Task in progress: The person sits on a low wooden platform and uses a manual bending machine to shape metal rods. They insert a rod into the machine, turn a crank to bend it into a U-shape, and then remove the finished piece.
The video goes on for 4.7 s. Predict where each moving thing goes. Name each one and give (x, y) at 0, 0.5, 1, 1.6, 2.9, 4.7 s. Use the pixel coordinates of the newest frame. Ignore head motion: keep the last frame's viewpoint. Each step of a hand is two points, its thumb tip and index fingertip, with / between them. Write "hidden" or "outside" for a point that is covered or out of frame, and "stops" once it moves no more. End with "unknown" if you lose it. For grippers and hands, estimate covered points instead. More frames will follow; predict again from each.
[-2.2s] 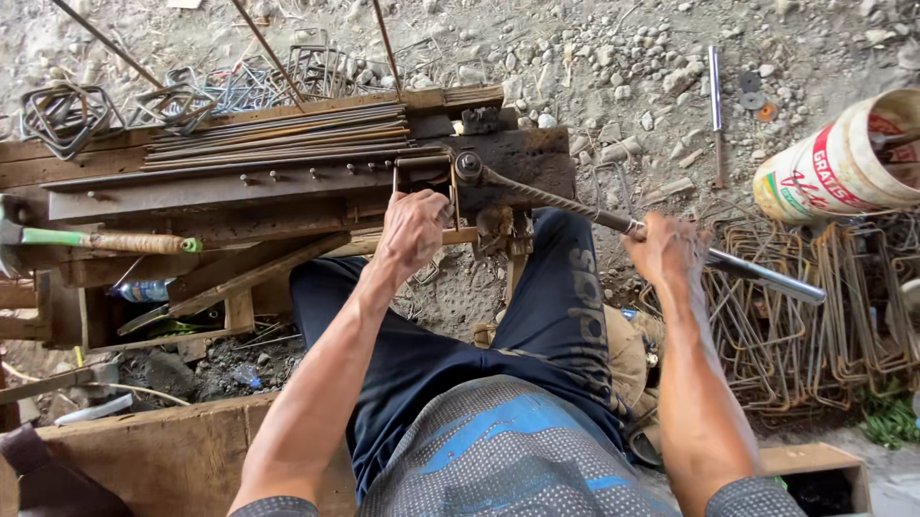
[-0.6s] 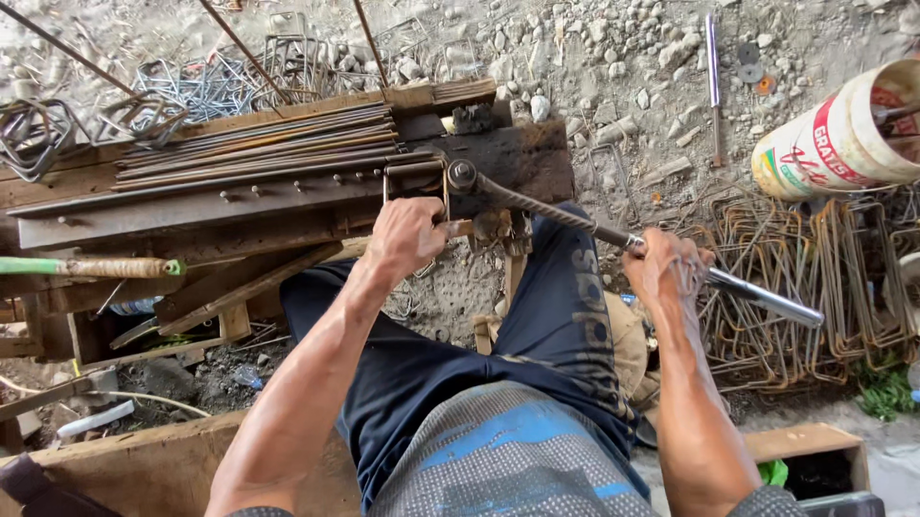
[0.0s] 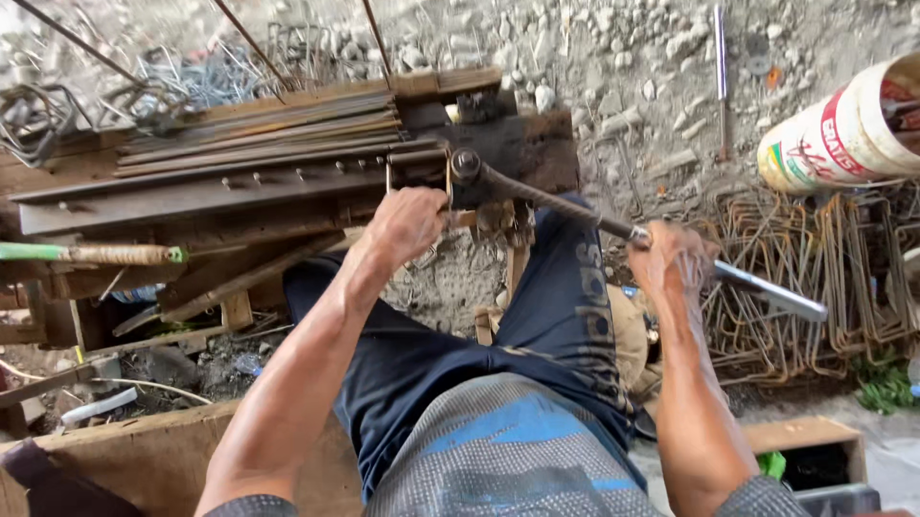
long metal bending lever: (644, 238) (650, 222) (654, 189) (654, 182) (647, 134) (648, 131)
square bent metal stirrup: (420, 188) (419, 186) (420, 180) (382, 34) (416, 180) (422, 183)
left hand: (448, 217)/(438, 221) (443, 212)/(427, 171) (446, 226)/(429, 155) (325, 36)/(353, 48) (452, 211)/(439, 173) (454, 204)/(450, 172)
right hand: (630, 245)/(663, 222) (635, 226)/(652, 233) (637, 194)/(654, 195) (628, 182)/(652, 194) (623, 129)/(652, 145) (619, 140)/(650, 145)

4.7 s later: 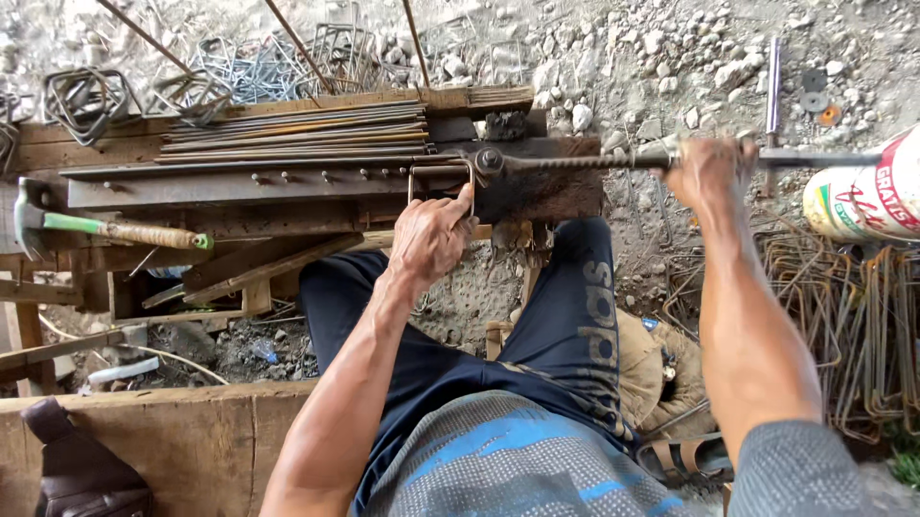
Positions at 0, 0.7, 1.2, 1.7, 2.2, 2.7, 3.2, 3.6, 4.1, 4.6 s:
long metal bending lever: (681, 157) (677, 237) (658, 298) (680, 219) (681, 230) stops
square bent metal stirrup: (441, 191) (440, 187) (443, 190) (445, 172) (444, 179) (443, 177) (500, 220) (456, 204) (438, 166) (437, 175)
left hand: (471, 215)/(471, 183) (477, 209)/(474, 182) (482, 209)/(476, 187) (479, 168)/(472, 171) (473, 170)/(471, 173) (469, 194)/(472, 198) (503, 205)/(507, 203) (417, 183)/(423, 173) (399, 152)/(405, 140) (406, 181)/(413, 176)
right hand: (651, 163)/(683, 172) (666, 230)/(679, 247) (633, 294)/(659, 313) (667, 215)/(680, 234) (674, 225)/(681, 247) (670, 231)/(686, 248) (668, 229)/(680, 244) (662, 225)/(678, 238) stops

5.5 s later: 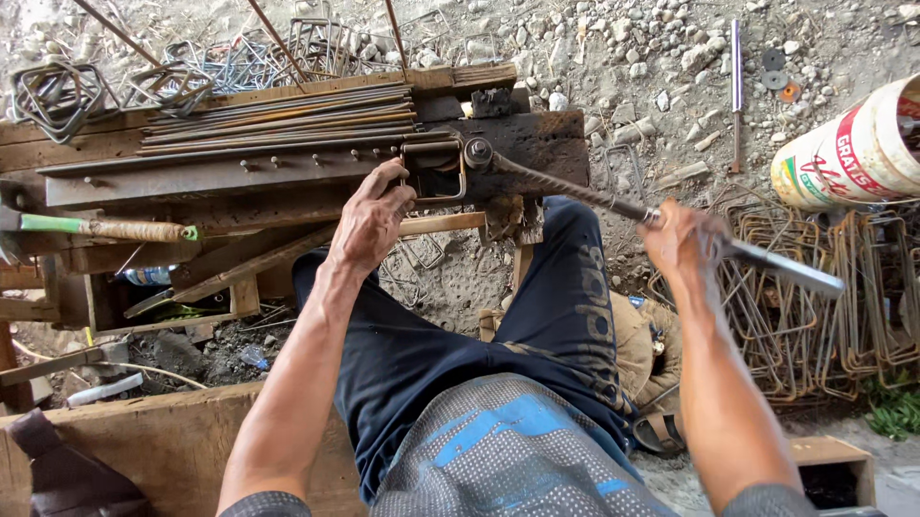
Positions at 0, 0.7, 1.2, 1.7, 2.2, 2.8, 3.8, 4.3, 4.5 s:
long metal bending lever: (657, 218) (657, 224) (648, 233) (656, 200) (655, 205) (650, 199) (664, 199) (668, 177) (669, 156)
square bent metal stirrup: (433, 171) (429, 183) (424, 179) (410, 138) (134, 79) (156, 90) stops
thin metal rod: hidden hidden hidden hidden hidden hidden (277, 110) (338, 121) (441, 155)
left hand: (416, 206)/(415, 199) (457, 206)/(457, 205) (455, 201)/(456, 199) (427, 142)/(431, 135) (182, 102)/(174, 96) (182, 109)/(154, 95) (296, 107)/(295, 102) (384, 111)/(386, 103) (430, 128)/(439, 130)
right hand: (645, 223)/(659, 235) (633, 231)/(657, 240) (645, 241)/(658, 244) (645, 196)/(662, 220) (641, 215)/(670, 227) (645, 203)/(667, 223) (648, 198)/(666, 221) (645, 190)/(668, 183) (614, 190)/(620, 164)

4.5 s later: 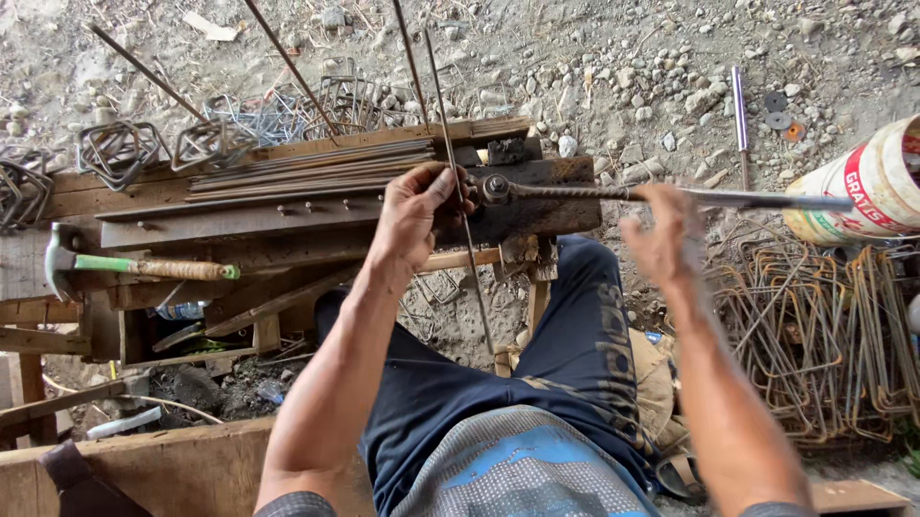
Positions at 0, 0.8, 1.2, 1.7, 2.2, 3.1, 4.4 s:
long metal bending lever: (673, 195) (579, 119) stops
thin metal rod: (460, 194) (549, 250) (594, 239) (469, 210) (374, 191) stops
left hand: (450, 170)/(458, 171) (476, 216)/(486, 213) (468, 250)/(475, 242) (462, 220)/(467, 196) (369, 190)/(366, 193) (356, 195)/(346, 186) (362, 191)/(354, 184)
right hand: (623, 224)/(629, 199) (533, 284)/(524, 293) (601, 267)/(588, 274) (563, 247)/(558, 242) (510, 185)/(511, 187) (488, 182)/(492, 180) (503, 168)/(503, 169)

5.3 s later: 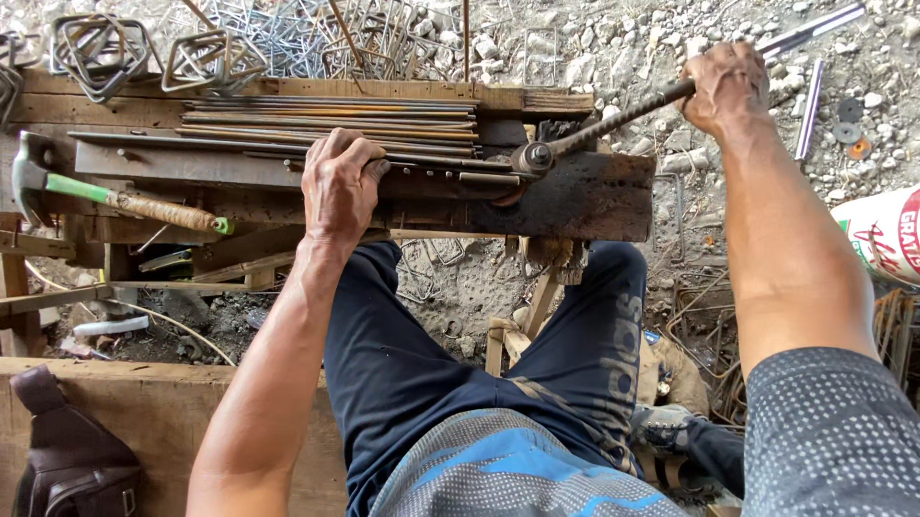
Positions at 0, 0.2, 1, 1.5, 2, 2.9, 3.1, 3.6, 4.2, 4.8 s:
long metal bending lever: (696, 83) (705, 89) (712, 302) (711, 326) (738, 203) (759, 283) stops
thin metal rod: (381, 164) (382, 168) (379, 165) (382, 163) (381, 170) (535, 204) (717, 179) (677, 126) (548, 187) (541, 184)
left hand: (391, 166)/(382, 158) (390, 166)/(381, 158) (389, 163)/(381, 146) (390, 162)/(373, 161) (390, 162)/(384, 170) (535, 260)/(539, 246) (522, 278)/(522, 258) (471, 265)/(477, 252) (439, 192)/(441, 174) (462, 200)/(459, 177)
right hand: (687, 93)/(699, 98) (688, 73)/(685, 94) (670, 281)/(698, 294) (662, 317)/(704, 298) (661, 300)/(684, 272) (559, 296)/(548, 288) (672, 285)/(657, 271) (669, 249)/(656, 240) (637, 202)/(639, 207) (628, 195)/(629, 197)

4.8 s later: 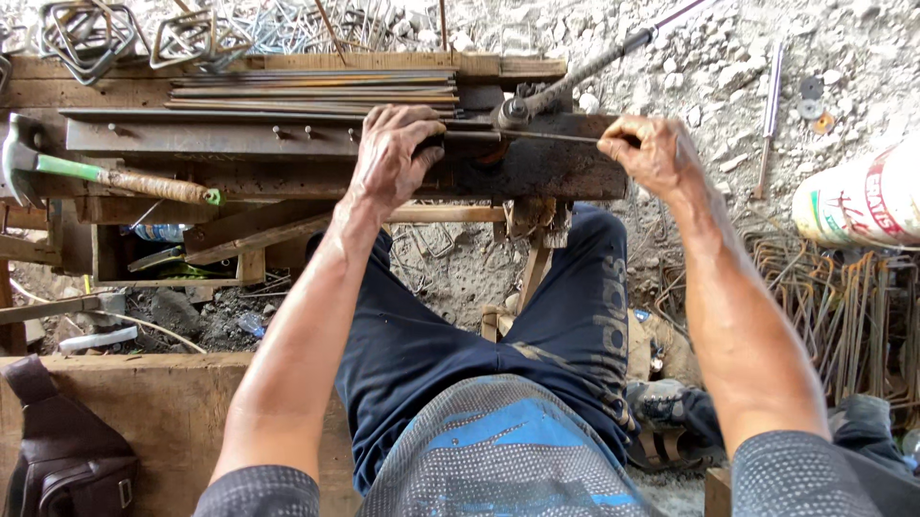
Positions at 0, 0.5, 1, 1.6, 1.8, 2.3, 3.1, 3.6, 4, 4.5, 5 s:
long metal bending lever: (621, 49) (621, 49) (627, 49) (661, 61) (679, 64) (711, 181) (707, 209) (700, 230) (691, 250) (715, 187) (707, 210)
thin metal rod: (520, 134) (519, 131) (551, 135) (561, 131) (558, 140) (527, 220) (516, 217) (505, 215) (499, 210) (502, 206) (500, 213)
left hand: (446, 153)/(441, 130) (445, 150)/(444, 128) (441, 148)/(442, 128) (442, 142)/(439, 124) (443, 142)/(441, 126) (441, 151)/(439, 127) (525, 245)/(535, 241) (505, 265)/(517, 259) (496, 263)/(508, 262) (513, 280)/(515, 276) (512, 278)/(513, 277)
right hand: (603, 140)/(605, 144) (609, 121)/(608, 121) (619, 65)/(619, 52) (647, 76)/(666, 63) (653, 66)/(675, 69) (665, 186)/(698, 189) (671, 209)/(700, 212) (669, 240)/(694, 250) (663, 252)/(687, 265) (679, 201)/(703, 199) (665, 209)/(698, 223)

